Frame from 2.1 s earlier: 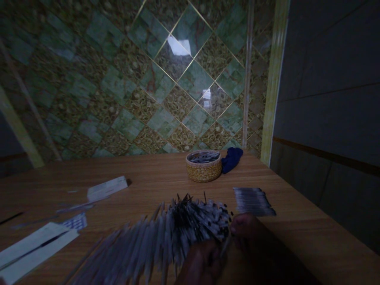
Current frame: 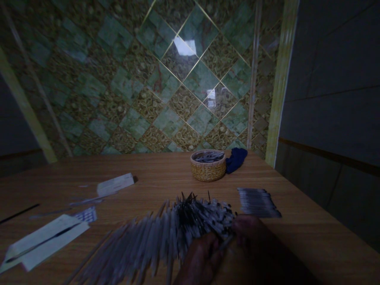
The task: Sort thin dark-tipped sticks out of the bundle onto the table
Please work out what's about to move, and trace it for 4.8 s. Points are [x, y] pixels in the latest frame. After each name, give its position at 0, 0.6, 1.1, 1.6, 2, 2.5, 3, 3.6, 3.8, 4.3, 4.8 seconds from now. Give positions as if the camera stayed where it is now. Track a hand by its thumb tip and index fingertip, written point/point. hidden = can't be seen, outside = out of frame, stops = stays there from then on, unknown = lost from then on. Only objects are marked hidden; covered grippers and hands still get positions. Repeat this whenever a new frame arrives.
thin grey dark-tipped stick: [226, 242] [226, 243] [226, 243] [226, 242] [226, 242] [226, 242] [226, 243] [226, 243] [226, 244] [225, 242] [212, 230]
left hand: [218, 255]/[215, 259] [219, 253]/[216, 258] [216, 255]/[223, 251] [218, 255]/[226, 246] [215, 254]/[221, 247] [218, 253]/[225, 245] [218, 255]/[225, 244] [217, 255]/[226, 243] [218, 254]/[224, 245] [216, 255]/[224, 245] [208, 238]/[211, 245]
right hand: [233, 225]/[234, 233] [235, 223]/[236, 238] [228, 226]/[235, 243] [232, 231]/[235, 234] [231, 232]/[233, 237] [232, 225]/[235, 241] [230, 228]/[233, 238] [232, 221]/[236, 241] [230, 230]/[235, 240] [232, 226]/[236, 236] [237, 238]/[235, 240]

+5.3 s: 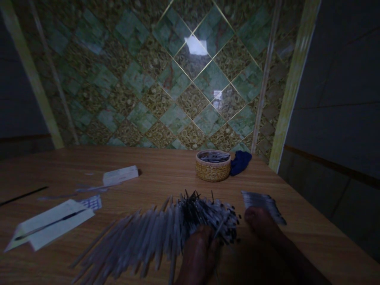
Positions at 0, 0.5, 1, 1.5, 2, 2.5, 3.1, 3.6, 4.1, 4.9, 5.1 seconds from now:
thin grey dark-tipped stick: [218, 230] [220, 229] [229, 235] [236, 240] [235, 247] [231, 247] [233, 244] [227, 240] [216, 234] [219, 231] [219, 231]
left hand: [213, 241]/[215, 246] [213, 242]/[216, 246] [221, 245]/[223, 253] [228, 249]/[226, 257] [228, 255]/[222, 263] [227, 252]/[227, 261] [227, 252]/[231, 255] [218, 247]/[221, 253] [210, 242]/[211, 247] stops
right hand: [249, 215]/[246, 221] [243, 217]/[240, 218] [244, 231]/[246, 229] [245, 240]/[244, 236] [246, 250]/[242, 244] [246, 238]/[245, 245] [251, 240]/[245, 243] [248, 232]/[248, 238] [242, 231]/[238, 239] [231, 235]/[229, 238] [228, 235]/[227, 238]

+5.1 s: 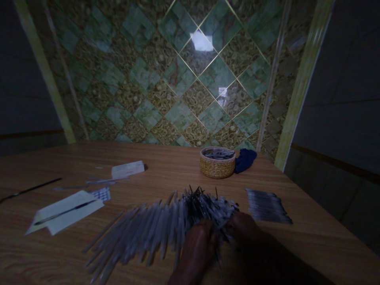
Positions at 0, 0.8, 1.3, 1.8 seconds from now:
thin grey dark-tipped stick: [222, 226] [227, 230] stops
left hand: [213, 236]/[214, 241] [219, 239]/[218, 245] [222, 238]/[220, 246] [222, 240]/[218, 246]
right hand: [231, 230]/[230, 233] [240, 221]/[238, 221] [241, 220]/[240, 220] [241, 224]/[239, 225]

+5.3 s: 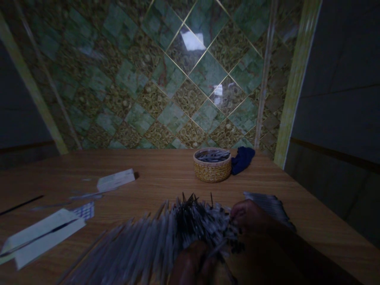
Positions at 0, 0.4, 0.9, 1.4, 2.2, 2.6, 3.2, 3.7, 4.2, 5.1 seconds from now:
thin grey dark-tipped stick: [217, 249] [221, 248] [222, 250] [224, 252] [226, 260] [224, 256] [229, 265] [229, 267] [229, 266] [218, 252]
left hand: [209, 260]/[210, 269] [213, 261]/[209, 272] [214, 261]/[208, 272] [217, 266]/[210, 274] [218, 273]/[211, 279] [217, 269]/[210, 277] [217, 278]/[215, 284] [218, 278]/outside [217, 276]/[220, 283] [208, 266]/[211, 271]
right hand: [235, 223]/[232, 221] [235, 243]/[232, 241] [235, 245]/[234, 241] [234, 249]/[234, 245] [233, 246]/[242, 258] [236, 244]/[238, 250] [244, 253]/[245, 262] [244, 257]/[243, 266] [248, 264]/[245, 265] [241, 231]/[244, 235]

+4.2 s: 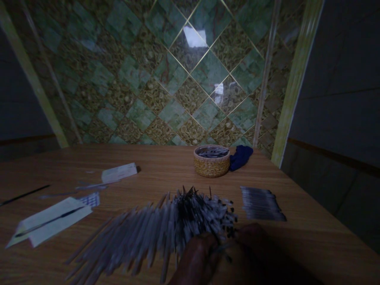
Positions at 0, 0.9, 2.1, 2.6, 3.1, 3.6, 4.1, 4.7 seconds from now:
thin grey dark-tipped stick: [224, 246] [215, 235] [222, 241] [225, 246] [226, 246] [221, 242] [219, 238] [217, 238]
left hand: [214, 255]/[215, 260] [206, 247]/[208, 251] [213, 252]/[211, 257] [218, 256]/[212, 261] [216, 257]/[212, 260] [211, 252]/[209, 258] [210, 248]/[210, 254] [209, 249]/[208, 254]
right hand: [241, 243]/[238, 245] [236, 219]/[239, 224] [238, 235]/[237, 240] [239, 240]/[238, 246] [237, 234]/[244, 246] [245, 225]/[247, 231] [239, 212]/[237, 217] [236, 210]/[234, 213]

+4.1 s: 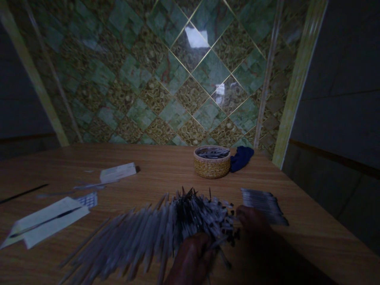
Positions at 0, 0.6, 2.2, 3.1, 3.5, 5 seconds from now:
thin grey dark-tipped stick: [218, 242] [217, 243] [224, 260] [222, 247] [218, 242] hidden
left hand: [209, 253]/[209, 260] [208, 254]/[207, 260] [218, 272]/[209, 272] [212, 259]/[209, 264] [210, 252]/[210, 260] unknown
right hand: [240, 215]/[238, 221] [236, 213]/[234, 216] [242, 258]/[239, 254] [238, 233]/[240, 237] [234, 222]/[235, 227] [234, 223]/[231, 221]

